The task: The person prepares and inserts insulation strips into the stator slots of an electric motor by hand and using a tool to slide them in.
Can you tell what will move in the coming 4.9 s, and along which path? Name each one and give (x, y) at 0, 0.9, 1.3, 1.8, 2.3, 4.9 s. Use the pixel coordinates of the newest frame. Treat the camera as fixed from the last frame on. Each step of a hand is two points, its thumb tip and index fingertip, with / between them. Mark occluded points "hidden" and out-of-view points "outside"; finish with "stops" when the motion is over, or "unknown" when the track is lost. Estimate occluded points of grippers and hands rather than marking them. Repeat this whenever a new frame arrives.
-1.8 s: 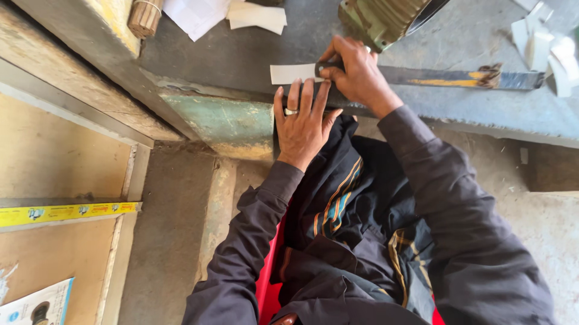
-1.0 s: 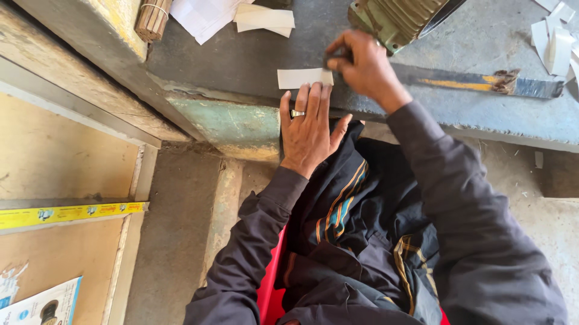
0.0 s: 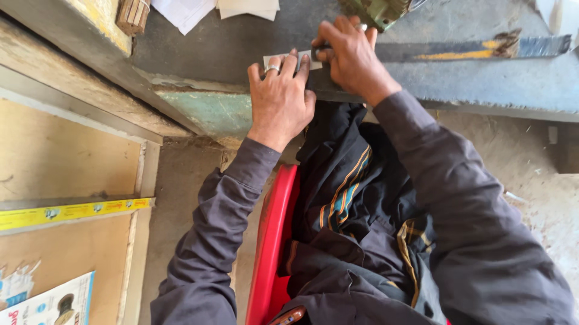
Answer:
white insulation paper strip: (291, 60) (315, 105) (400, 187) (489, 160) (526, 189) hidden
black and yellow hacksaw blade: (443, 51) (464, 76) stops
finned green motor stator housing: (382, 11) (382, 11) (382, 11) (382, 11) (382, 11) outside
left hand: (306, 93)/(304, 58) (299, 113)/(299, 107) (382, 185)/(385, 182) (491, 166)/(476, 132) (510, 187)/(519, 154) outside
right hand: (324, 58)/(321, 49) (356, 55)/(356, 39) (446, 175)/(408, 145) (518, 160)/(494, 144) (515, 184)/(548, 184) unknown

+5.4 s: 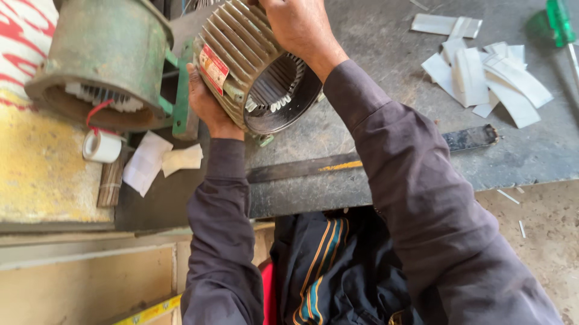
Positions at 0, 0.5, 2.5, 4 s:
white insulation paper strip: hidden hidden (492, 146) (288, 120)
finned green motor stator housing: (258, 68) (274, 37) (340, 7) (308, 35)
left hand: (186, 68)/(205, 50) (189, 3)/(215, 10) outside (262, 41)/(270, 40)

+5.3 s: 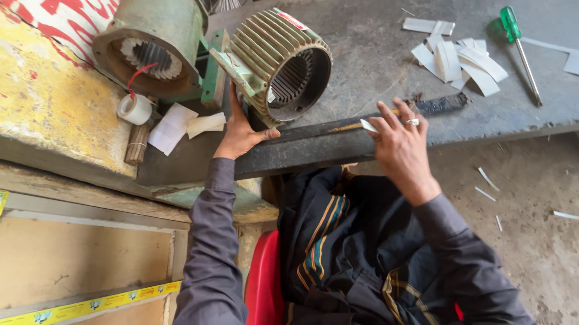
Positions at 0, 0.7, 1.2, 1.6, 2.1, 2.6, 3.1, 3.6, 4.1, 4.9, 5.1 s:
white insulation paper strip: (370, 126) (377, 129) (380, 123) (365, 158) (342, 198) (339, 206) (336, 213) (338, 214) (341, 212) (340, 189) (320, 126)
finned green motor stator housing: (276, 65) (277, 60) (288, 47) (288, 64) stops
left hand: (277, 132)/(227, 78) (278, 133)/(251, 86) (291, 119)/(266, 90) (298, 155)/(286, 136) (328, 208)/(323, 182) (323, 219)/(317, 191) (322, 225)/(316, 202) (320, 220)/(316, 205) (320, 216)/(317, 201) (317, 188)/(317, 180) (294, 141)/(291, 127)
right hand: (373, 133)/(372, 121) (389, 135)/(375, 116) (394, 128)/(376, 105) (369, 167)/(355, 148) (330, 212)/(334, 182) (330, 223)/(332, 189) (329, 228)/(327, 199) (329, 219)/(330, 201) (332, 214)/(334, 199) (328, 190)/(329, 179) (322, 127)/(324, 122)

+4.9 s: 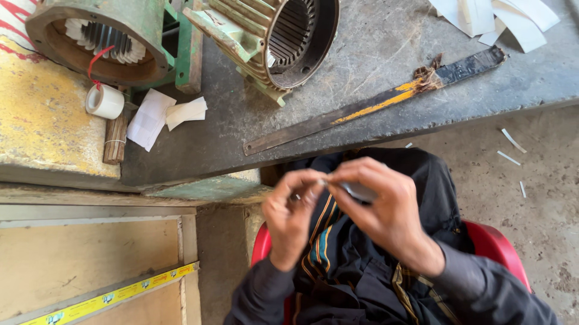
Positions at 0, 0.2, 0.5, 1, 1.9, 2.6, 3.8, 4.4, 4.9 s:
white insulation paper strip: (348, 188) (321, 109) (315, 58) (308, 65) (306, 66) (304, 65) (298, 67) (299, 65) (294, 65)
finned green motor stator housing: (271, 38) (271, 38) (271, 38) (274, 15) (270, 18) (266, 21) (264, 19) stops
left hand: (321, 187)/(320, 176) (290, 130)/(285, 112) (236, 85)/(233, 77) (246, 90)/(244, 84) (250, 92)/(251, 86) stops
right hand: (334, 190)/(335, 177) (323, 111)/(325, 103) (309, 56)/(313, 47) (303, 62)/(307, 56) (297, 61)/(299, 56) (292, 58)/(295, 54) (290, 74)/(304, 41) (290, 72)/(303, 42) (289, 68)/(293, 55)

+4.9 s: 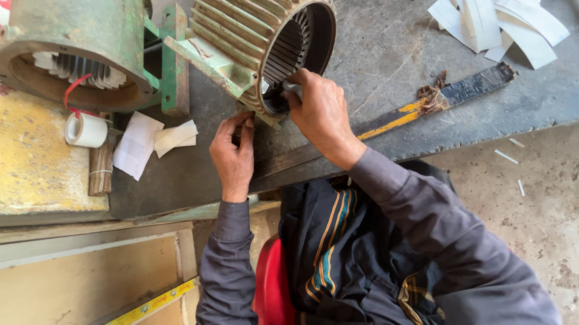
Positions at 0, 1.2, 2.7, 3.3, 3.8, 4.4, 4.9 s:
finned green motor stator housing: (259, 54) (260, 49) (243, 62) (243, 63) (246, 66) (244, 66) (242, 60)
left hand: (248, 122)/(248, 114) (252, 122)/(248, 115) (197, 63)/(201, 59) (197, 71)/(201, 69) (200, 73)/(204, 71) (204, 75)/(208, 73) (206, 75)/(210, 73)
right hand: (287, 93)/(290, 77) (303, 84)/(301, 79) (300, 94)/(300, 88) (294, 84)/(300, 77) (290, 87)/(303, 80) (289, 90)/(299, 82) (293, 86)/(294, 76)

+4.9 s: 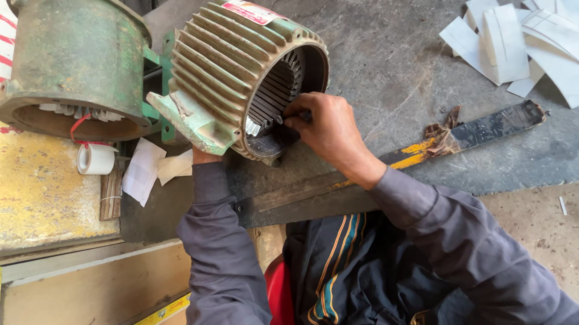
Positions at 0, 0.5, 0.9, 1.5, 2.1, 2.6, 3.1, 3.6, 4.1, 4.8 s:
white insulation paper strip: (279, 119) (283, 121) (284, 120) (281, 122) (291, 121) (290, 125) (288, 129) (286, 134) (287, 132) (282, 122)
finned green motor stator housing: (246, 79) (256, 80) (259, 80) (257, 78) (268, 77) (269, 76) (310, 69) (314, 69) (315, 70) (301, 73)
left hand: (209, 99)/(215, 94) (211, 100)/(218, 96) (212, 101)/(219, 98) (215, 100)/(220, 96) (216, 96)/(222, 92) (246, 129)/(264, 140) (278, 147)/(277, 138) (280, 139)/(279, 132) (278, 128)/(274, 126) (273, 121)/(276, 118)
right hand: (288, 122)/(289, 111) (292, 119)/(292, 115) (290, 120)/(292, 115) (284, 124)/(289, 119) (297, 127)/(309, 115) (335, 113)/(328, 87) (400, 52)/(397, 11) (410, 38)/outside (407, 42)/outside (366, 62)/(363, 34)

